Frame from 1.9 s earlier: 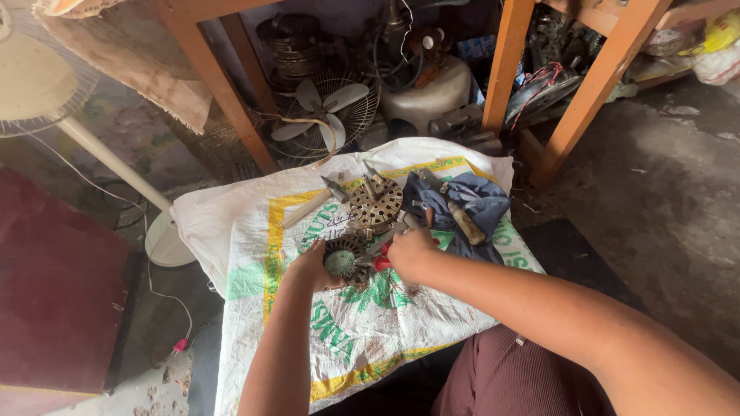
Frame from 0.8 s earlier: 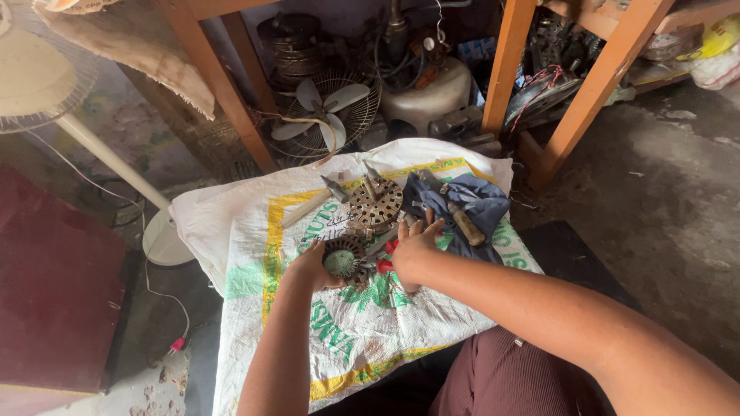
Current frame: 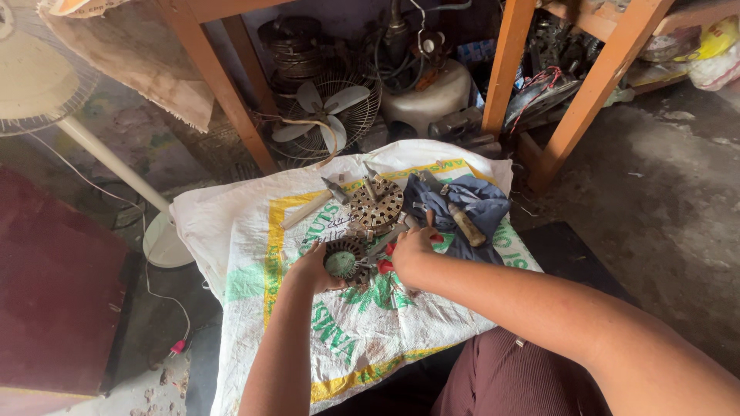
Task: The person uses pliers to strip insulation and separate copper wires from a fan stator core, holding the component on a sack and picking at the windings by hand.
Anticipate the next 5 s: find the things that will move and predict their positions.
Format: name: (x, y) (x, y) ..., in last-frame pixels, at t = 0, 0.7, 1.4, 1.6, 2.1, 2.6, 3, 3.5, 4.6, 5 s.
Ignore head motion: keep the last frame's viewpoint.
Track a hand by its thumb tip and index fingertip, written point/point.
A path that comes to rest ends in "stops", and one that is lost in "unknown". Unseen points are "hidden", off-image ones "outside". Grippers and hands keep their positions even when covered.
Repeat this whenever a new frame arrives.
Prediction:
red-handled pliers: (383, 260) (387, 258) (393, 257) (393, 254) (413, 238) (406, 238) (404, 236) (408, 237) (402, 245) (402, 245)
left hand: (343, 290)/(323, 240) (344, 290)/(325, 242) (346, 284)/(323, 249) (355, 280)/(328, 271) (357, 280)/(332, 274) (356, 279)/(320, 252) (358, 280)/(322, 252) (361, 282)/(319, 258) (357, 262)/(356, 260) (356, 261)/(359, 256)
right hand: (423, 288)/(416, 253) (418, 272)/(419, 260) (414, 276)/(415, 264) (416, 273)/(414, 262) (424, 263)/(420, 247) (425, 259)/(419, 241) (426, 258)/(418, 230) (419, 257)/(421, 246) (405, 262)/(415, 252) (406, 262)/(415, 252)

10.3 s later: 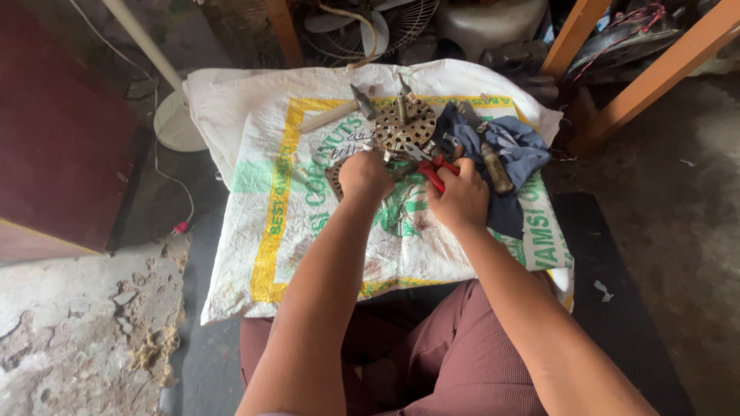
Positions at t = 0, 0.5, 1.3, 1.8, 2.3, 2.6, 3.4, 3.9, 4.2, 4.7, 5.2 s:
red-handled pliers: (430, 169) (430, 166) (421, 169) (411, 179) (412, 174) (414, 175) (414, 178) (413, 176) (411, 174) (412, 174) (434, 118)
left hand: (381, 181)/(376, 174) (380, 181)/(374, 183) (378, 205)/(350, 164) (381, 207)/(351, 166) (378, 208)/(346, 160) stops
right hand: (429, 184)/(438, 174) (429, 184)/(439, 174) (439, 191)/(434, 175) (439, 196)/(425, 187) (441, 182)/(439, 181) (446, 186)/(438, 180) (446, 192)/(438, 182) (445, 192)/(436, 185) (440, 186)/(437, 184) (441, 182)/(441, 179) (443, 159)/(435, 146)

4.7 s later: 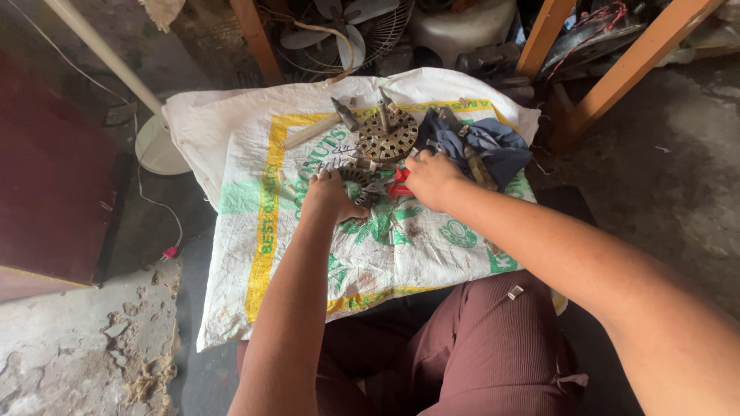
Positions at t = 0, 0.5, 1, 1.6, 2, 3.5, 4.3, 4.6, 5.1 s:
red-handled pliers: (398, 184) (415, 127) (399, 187) (398, 183) (396, 187) (399, 190) (413, 171) (408, 177) (399, 182)
right hand: (427, 190)/(427, 187) (427, 168)/(418, 155) (431, 205)/(415, 194) (434, 192)/(430, 186) (437, 209)/(425, 192) (433, 204)/(431, 200) (427, 207)/(426, 193) (427, 201)/(422, 189) (418, 209)/(417, 189)

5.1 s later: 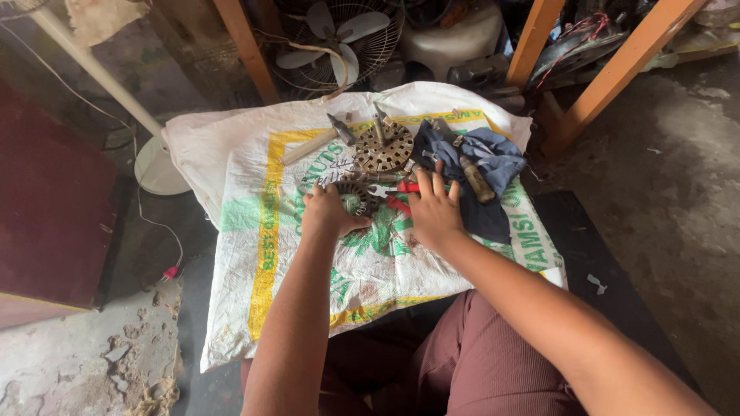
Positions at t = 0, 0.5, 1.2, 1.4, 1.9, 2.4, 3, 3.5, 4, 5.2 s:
right hand: (416, 222)/(414, 202) (434, 219)/(426, 209) (435, 226)/(424, 200) (430, 227)/(422, 195) (424, 209)/(419, 185) (427, 209)/(427, 194) (421, 215)/(421, 205) (437, 223)/(419, 210) (424, 210)/(422, 204) (438, 226)/(427, 210)

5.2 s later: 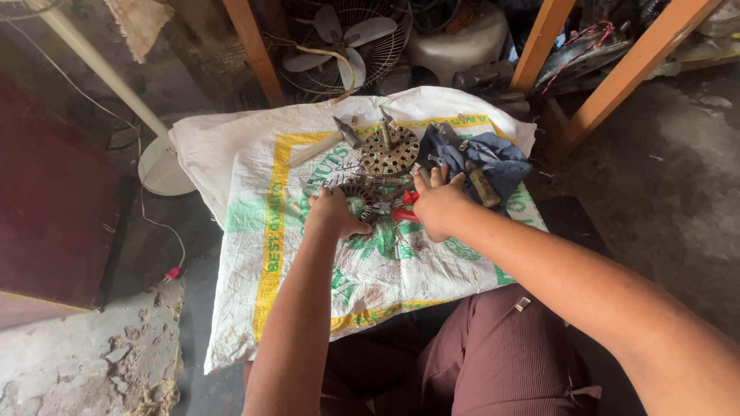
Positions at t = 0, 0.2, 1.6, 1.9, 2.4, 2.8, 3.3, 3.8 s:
red-handled pliers: (401, 208) (401, 205) (403, 205) (403, 207) (414, 197) (423, 195) (431, 187) (404, 205)
right hand: (444, 228)/(433, 212) (440, 224)/(428, 204) (433, 220)/(434, 211) (434, 222)/(434, 216) (430, 232)/(429, 223) (432, 222)/(433, 205) (439, 213)/(438, 195) (429, 223)/(418, 214)

